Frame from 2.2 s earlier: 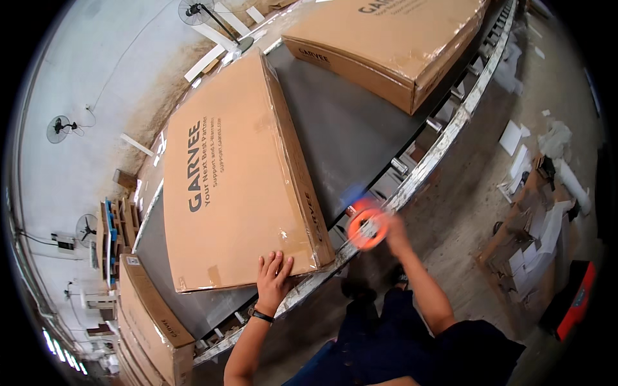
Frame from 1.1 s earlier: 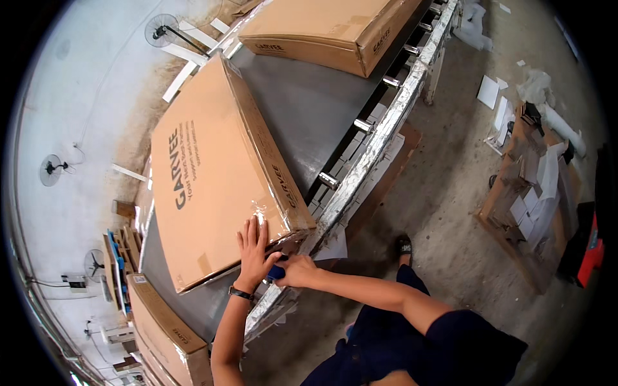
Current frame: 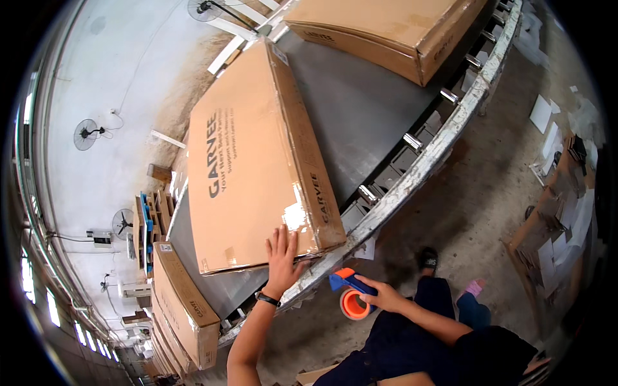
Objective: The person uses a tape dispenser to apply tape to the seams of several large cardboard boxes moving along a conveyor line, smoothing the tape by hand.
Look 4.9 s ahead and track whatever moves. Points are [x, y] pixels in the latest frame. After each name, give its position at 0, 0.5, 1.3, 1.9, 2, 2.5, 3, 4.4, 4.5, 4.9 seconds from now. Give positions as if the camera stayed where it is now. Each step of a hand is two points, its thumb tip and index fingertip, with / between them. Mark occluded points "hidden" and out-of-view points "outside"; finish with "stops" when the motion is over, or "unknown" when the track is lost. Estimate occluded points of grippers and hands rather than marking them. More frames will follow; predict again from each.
orange and blue tape dispenser: [353, 295] [337, 292] [284, 253] [310, 267] [307, 257] [315, 305] [248, 315] [262, 296] [257, 322] [291, 337]
large GARVEE cardboard box: [254, 164] [230, 177] [217, 192] [222, 194] [219, 197] [244, 183] [215, 201] [209, 205] [204, 210] [226, 192]
left hand: [307, 260]/[295, 232] [295, 268]/[283, 234] [261, 260]/[251, 247] [266, 261]/[253, 245] [258, 255]/[246, 242] [228, 265]/[213, 250] [226, 263]/[214, 251] [228, 269]/[214, 253] [235, 273]/[219, 253] [270, 251]/[262, 227]
right hand: [360, 298]/[357, 276] [337, 286]/[338, 274] [275, 260]/[294, 242] [304, 280]/[318, 264] [299, 268]/[314, 252] [308, 310]/[324, 292] [247, 326]/[255, 307] [254, 297]/[266, 286] [252, 321]/[258, 308] [291, 339]/[300, 327]

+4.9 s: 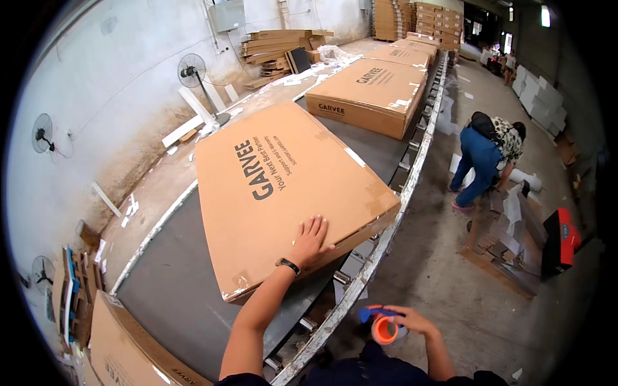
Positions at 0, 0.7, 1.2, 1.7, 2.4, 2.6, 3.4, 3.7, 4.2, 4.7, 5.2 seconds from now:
orange and blue tape dispenser: [383, 324] [386, 195] [400, 124] [437, 269] [340, 310] [320, 287] [370, 269] [345, 308] [319, 287] [408, 280] [353, 230]
large GARVEE cardboard box: [288, 188] [286, 180] [313, 165] [313, 171] [319, 181] [324, 180] [328, 179] [324, 178] [303, 177] [295, 175] [309, 171]
left hand: [331, 246]/[324, 220] [207, 280]/[224, 275] [314, 268]/[319, 268] [331, 263]/[356, 243] [349, 253]/[353, 226] [350, 254]/[354, 223] [343, 268]/[354, 226] [347, 255]/[352, 225] [360, 253]/[361, 224] [322, 236]/[302, 224] [307, 240]/[285, 240]
right hand: [391, 317]/[386, 309] [387, 207]/[403, 195] [410, 126]/[407, 121] [448, 277]/[438, 271] [348, 317]/[354, 300] [329, 291]/[329, 277] [383, 268]/[378, 261] [353, 315]/[356, 299] [320, 282]/[321, 272] [417, 290]/[418, 266] [357, 243]/[348, 223]

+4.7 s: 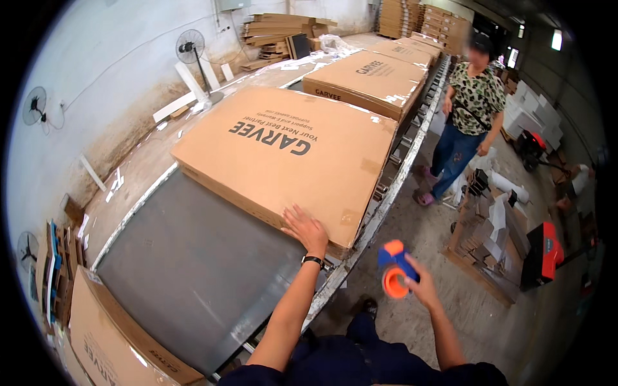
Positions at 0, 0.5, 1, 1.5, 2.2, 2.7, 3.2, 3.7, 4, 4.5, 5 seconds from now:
orange and blue tape dispenser: [396, 271] [345, 215] [367, 235] [369, 232] [376, 166] [397, 185] [377, 181] [384, 189] [368, 187] [406, 201] [425, 152]
large GARVEE cardboard box: [290, 154] [304, 153] [306, 154] [313, 149] [314, 145] [317, 144] [312, 137] [313, 134] [309, 139] [309, 140] [284, 150]
left hand: [312, 219]/[292, 205] [296, 222]/[274, 220] [288, 225]/[268, 224] [293, 220]/[274, 217] [357, 224]/[335, 203] [357, 227]/[335, 207] [353, 224]/[334, 202] [353, 221]/[336, 203] [346, 218]/[326, 198] [344, 221]/[322, 211] [339, 242]/[319, 243]
right hand: [404, 281]/[407, 257] [348, 229]/[340, 208] [374, 251]/[365, 234] [360, 259]/[359, 241] [380, 172]/[371, 160] [404, 200]/[394, 182] [379, 190]/[374, 180] [381, 188]/[376, 183] [371, 201]/[366, 186] [415, 192]/[401, 192] [439, 149]/[426, 147]

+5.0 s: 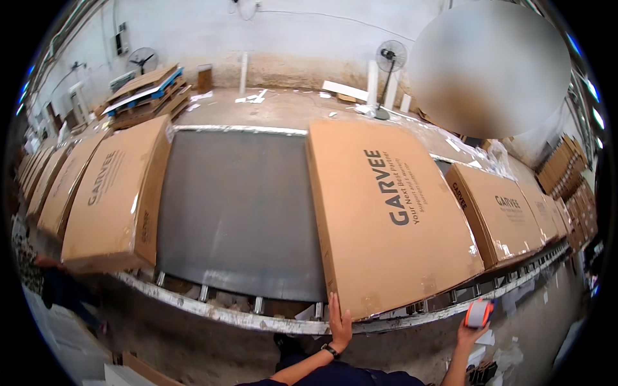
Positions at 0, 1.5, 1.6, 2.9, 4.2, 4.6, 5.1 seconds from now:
orange and blue tape dispenser: [478, 314] [433, 279] [432, 282] [436, 339] [430, 332] [430, 325] [444, 314]
large GARVEE cardboard box: [386, 207] [370, 196] [371, 197] [385, 214] [400, 212] [388, 213] [379, 212]
left hand: [348, 310]/[335, 296] [238, 201]/[239, 195] [239, 202]/[240, 196] [356, 310]/[370, 296] [374, 302]/[394, 274] [289, 230]/[290, 209] [283, 239]/[284, 222]
right hand: [489, 321]/[483, 310] [444, 293]/[436, 280] [445, 294]/[438, 281] [445, 350]/[441, 339] [438, 334]/[441, 326] [441, 330]/[437, 325] [460, 313]/[450, 311]

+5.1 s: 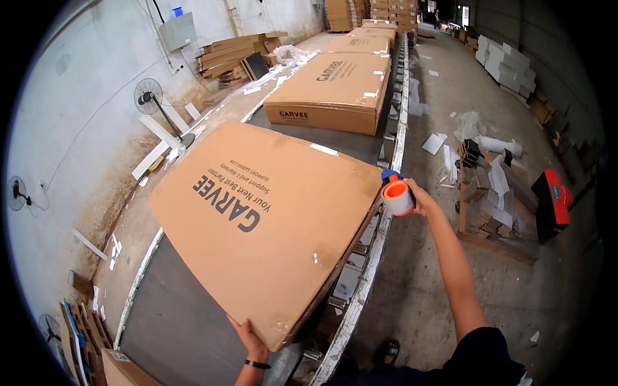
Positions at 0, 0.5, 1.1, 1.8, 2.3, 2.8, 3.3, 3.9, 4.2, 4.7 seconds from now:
orange and blue tape dispenser: [397, 194] [351, 297] [301, 376] [314, 381] [426, 325] [455, 259] [479, 189] [439, 173] [428, 153] [350, 152]
large GARVEE cardboard box: [261, 217] [264, 218] [250, 233] [250, 232] [264, 206] [285, 195] [290, 196] [267, 205] [283, 177] [273, 210]
left hand: [248, 319]/[232, 308] [282, 314]/[258, 309] [277, 294]/[262, 272] [338, 318]/[345, 298] [370, 215]/[369, 197] [365, 152]/[348, 142] [385, 173]/[377, 175] [384, 176]/[374, 179] [351, 146]/[340, 139] [298, 327]/[298, 352]
right hand: [405, 179]/[397, 186] [361, 296]/[366, 280] [309, 382]/[321, 363] [321, 380]/[325, 365] [436, 327]/[440, 314] [467, 254]/[461, 248] [488, 186]/[481, 181] [451, 164]/[441, 163] [438, 143]/[432, 149] [364, 141]/[350, 152]

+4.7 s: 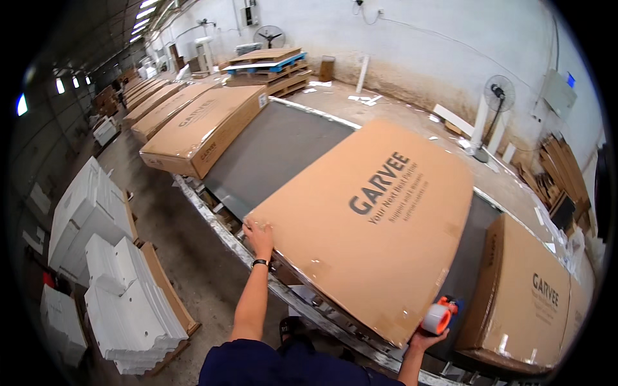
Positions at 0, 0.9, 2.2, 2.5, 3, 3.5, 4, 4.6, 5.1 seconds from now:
orange and blue tape dispenser: [440, 316] [325, 304] [482, 239] [479, 270] [378, 339] [384, 330] [417, 352] [458, 301] [415, 304]
large GARVEE cardboard box: [372, 217] [361, 196] [374, 188] [369, 193] [348, 193] [349, 193] [369, 201] [371, 198] [373, 196]
left hand: [266, 224]/[246, 219] [273, 171]/[274, 157] [227, 213]/[229, 210] [248, 202]/[250, 202] [301, 259]/[315, 247] [305, 242]/[319, 237] [338, 264]/[359, 245] unknown
right hand: [449, 332]/[442, 316] [327, 325]/[332, 303] [495, 240]/[481, 235] [490, 283]/[486, 275] [385, 357]/[386, 341] [392, 349]/[388, 333] [425, 370]/[424, 355] [472, 299]/[463, 299] [425, 311]/[429, 307]

